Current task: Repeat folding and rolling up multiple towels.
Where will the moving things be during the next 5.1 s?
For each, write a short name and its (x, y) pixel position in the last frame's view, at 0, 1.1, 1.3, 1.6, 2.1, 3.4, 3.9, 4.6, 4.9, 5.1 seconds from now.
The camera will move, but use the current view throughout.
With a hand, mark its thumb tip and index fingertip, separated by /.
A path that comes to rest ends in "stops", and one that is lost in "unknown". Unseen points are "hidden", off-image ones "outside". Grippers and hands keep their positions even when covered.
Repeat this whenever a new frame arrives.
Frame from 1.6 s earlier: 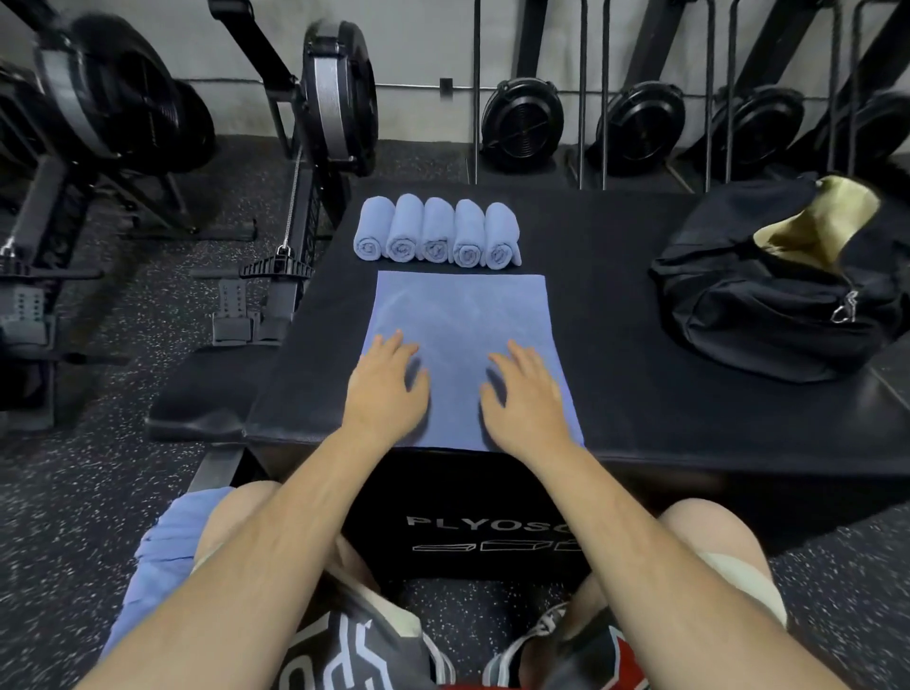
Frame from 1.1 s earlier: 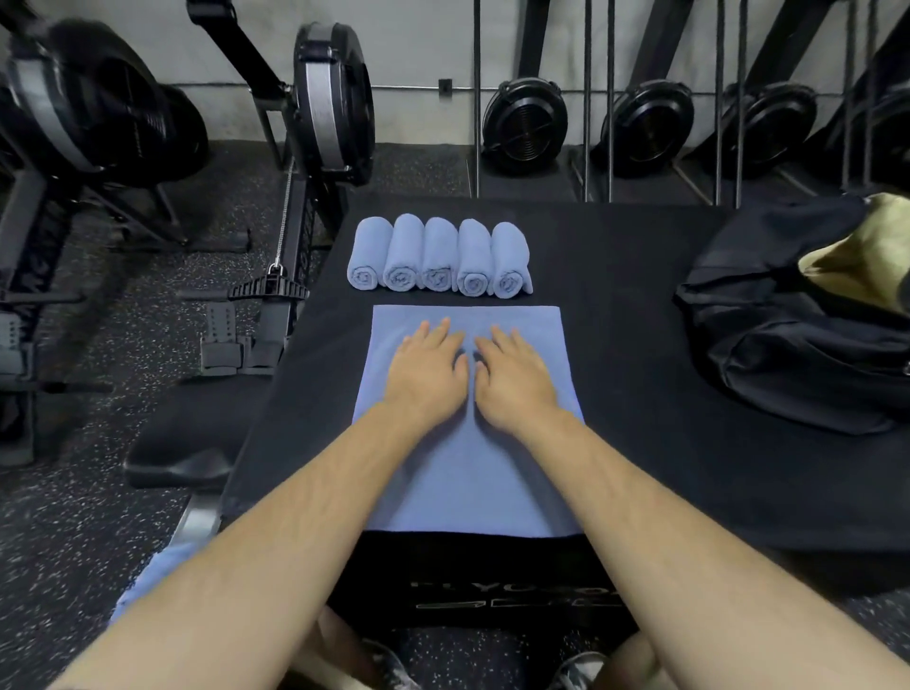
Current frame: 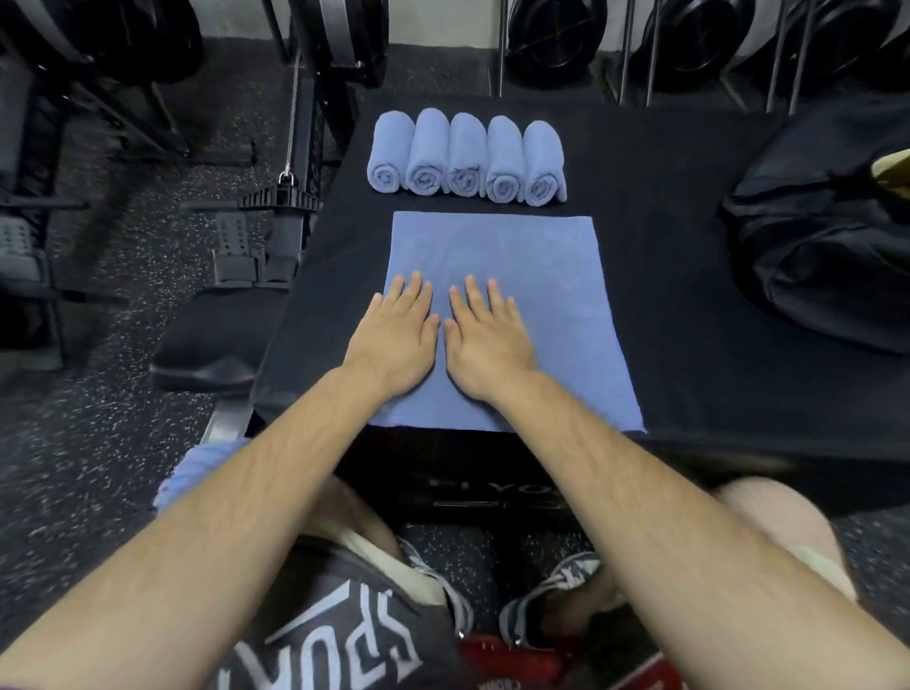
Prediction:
light blue towel: (500, 316) (497, 334) (497, 335) (505, 335) (515, 330) (459, 313) (479, 327) (478, 338) (458, 317) (449, 317)
left hand: (431, 314)/(422, 280) (353, 423)/(369, 409) (339, 410)/(360, 398) (385, 352)/(391, 355) (426, 292)/(416, 287) (442, 235)/(463, 229) (495, 258)/(509, 252) (504, 273)/(503, 262) (459, 261)/(461, 254) (464, 252)/(465, 232)
right hand: (452, 317)/(458, 284) (404, 459)/(406, 421) (405, 436)/(412, 429) (419, 404)/(417, 399) (463, 378)/(466, 384) (498, 368)/(511, 395) (538, 392)/(533, 368) (536, 401)/(537, 390) (464, 333)/(477, 293) (461, 306)/(482, 269)

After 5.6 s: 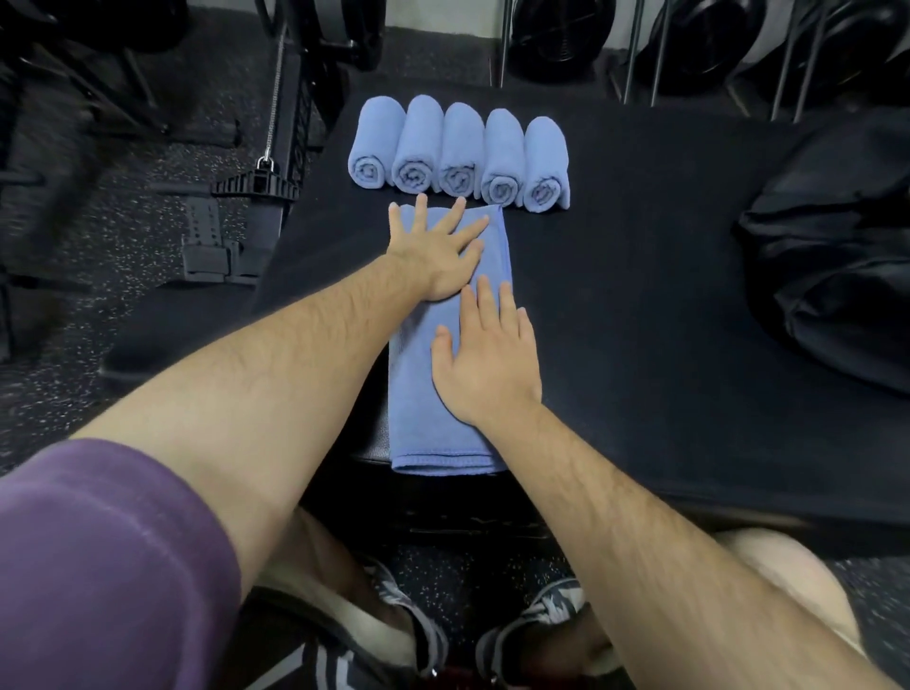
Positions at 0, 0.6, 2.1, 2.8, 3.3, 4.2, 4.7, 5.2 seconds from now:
light blue towel: (434, 330) (446, 340) (452, 348) (453, 345) (452, 340) (458, 350) (464, 360) (462, 361)
left hand: (477, 242)/(482, 214) (437, 373)/(433, 332) (380, 462)/(395, 442) (388, 428)/(403, 419) (383, 444)/(397, 419) (393, 441)/(394, 409) (397, 398)/(406, 396) (396, 411)/(412, 385)
right hand: (447, 327)/(476, 286) (455, 370)/(459, 327) (490, 479)/(489, 453) (509, 431)/(502, 429) (510, 439)/(497, 414) (516, 446)/(512, 415) (531, 403)/(520, 404) (521, 421)/(508, 391)

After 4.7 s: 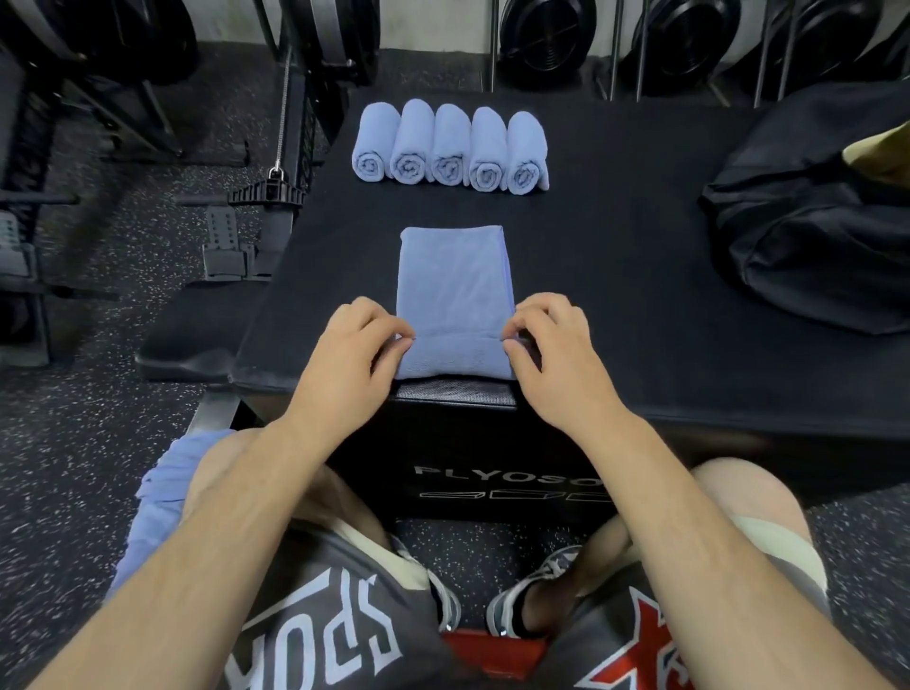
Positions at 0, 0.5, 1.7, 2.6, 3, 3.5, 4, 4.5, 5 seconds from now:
light blue towel: (455, 306) (454, 308) (465, 324) (463, 290) (468, 303) (491, 281) (489, 276) (481, 296) (514, 189)
left hand: (400, 340)/(408, 340) (400, 353)/(413, 333) (439, 347)/(445, 326) (449, 266)/(446, 282) (450, 333)/(457, 284) (481, 304)/(473, 247) (449, 304)/(468, 249) (435, 324)/(445, 285) (522, 262)/(489, 241)
right hand: (514, 340)/(505, 342) (506, 357)/(495, 334) (493, 337)/(491, 313) (477, 322)/(473, 271) (502, 311)/(496, 289) (485, 293)/(498, 255) (539, 280)/(511, 233) (545, 296)/(528, 276) (515, 234)/(537, 203)

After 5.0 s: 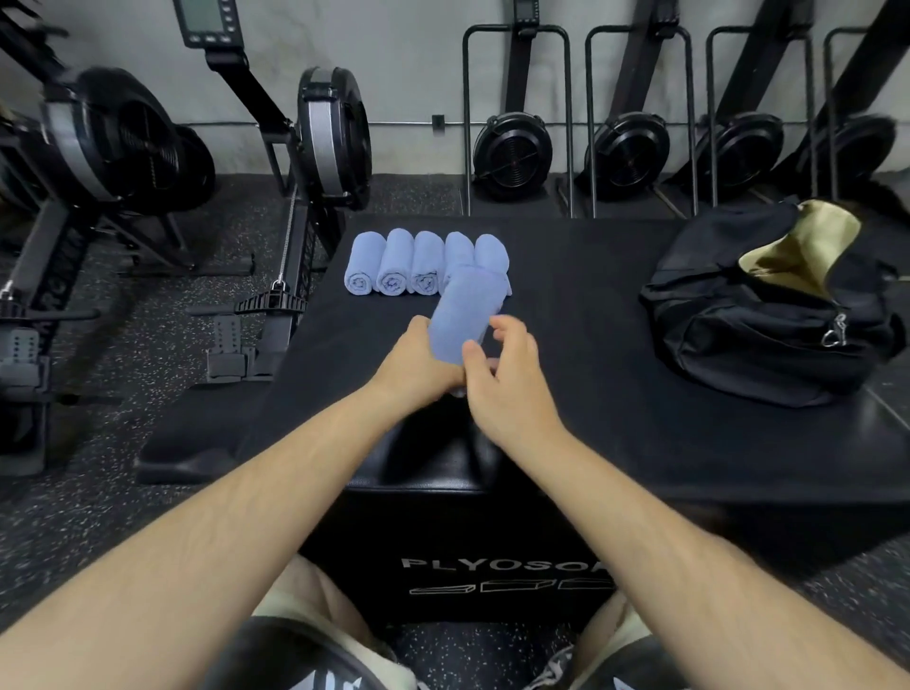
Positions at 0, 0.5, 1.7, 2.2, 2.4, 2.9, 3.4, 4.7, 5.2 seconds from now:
light blue towel: (465, 313) (524, 296) (522, 258) (522, 268) stops
light blue towel with printed logo: (174, 563) (174, 563) (174, 563) (174, 563) (174, 563) (174, 563) (138, 632) (50, 627) (222, 321)
left hand: (479, 366)/(453, 349) (517, 366)/(513, 309) (488, 305)/(486, 273) (453, 332)/(472, 339) (342, 363)/(362, 372) (6, 664)/(52, 654) outside outside (156, 205)/(128, 231)
right hand: (471, 345)/(489, 318) (505, 333)/(522, 308) (506, 283)/(556, 283) (469, 332)/(460, 349) (354, 358)/(353, 385) (34, 632)/(44, 651) outside outside (210, 235)/(221, 238)

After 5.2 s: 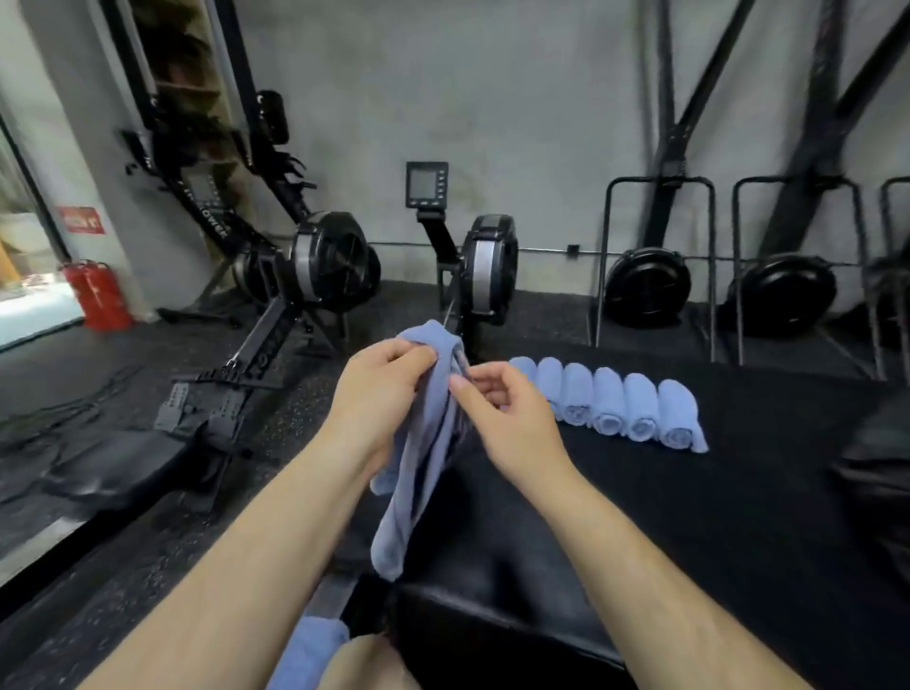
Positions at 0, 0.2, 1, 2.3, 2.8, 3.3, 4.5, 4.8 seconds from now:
light blue towel with printed logo: (422, 434) (504, 435) (587, 458) (588, 395) (600, 385) (602, 384) (626, 388) (600, 406)
left hand: (429, 356)/(421, 380) (530, 344)/(525, 360) (576, 356)/(582, 360) (510, 286)/(521, 252) (515, 257)/(507, 238) (507, 258)/(506, 231) (511, 199)/(513, 192) (511, 245)/(508, 241)
right hand: (457, 380)/(461, 381) (573, 395)/(569, 432) (664, 374)/(681, 398) (760, 298)/(767, 292) (783, 283)/(779, 261) (795, 262)/(794, 236) (891, 193)/(906, 211) (798, 249)/(816, 261)

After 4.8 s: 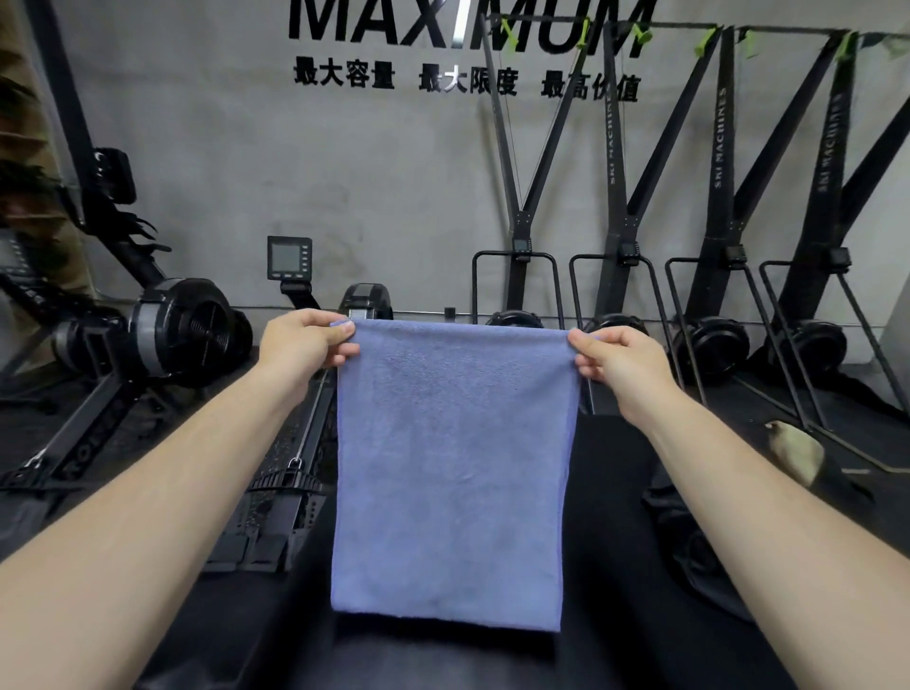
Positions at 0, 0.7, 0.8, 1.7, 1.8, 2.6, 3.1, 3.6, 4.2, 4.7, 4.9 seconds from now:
light blue towel with printed logo: (452, 472) (451, 544) (449, 564) (453, 590) (449, 592) (447, 637) (445, 660) (444, 647) (439, 657) (431, 648) (428, 646)
left hand: (351, 331)/(348, 327) (353, 585)/(354, 579) (353, 626)/(354, 619) (331, 668)/(350, 662) (330, 674)/(351, 660) (370, 671)/(374, 649) (385, 667)/outside (399, 611)/(397, 602) (374, 539)/(371, 524) (375, 518)/(380, 512) (373, 515)/(375, 507)
right hand: (571, 334)/(585, 342) (554, 585)/(556, 584) (548, 626)/(550, 624) (574, 654)/(566, 633) (552, 652)/(556, 633) (510, 671)/(507, 649) (508, 681)/outside (465, 628)/(470, 620) (387, 550)/(392, 549) (395, 532)/(390, 533) (390, 530)/(389, 534)

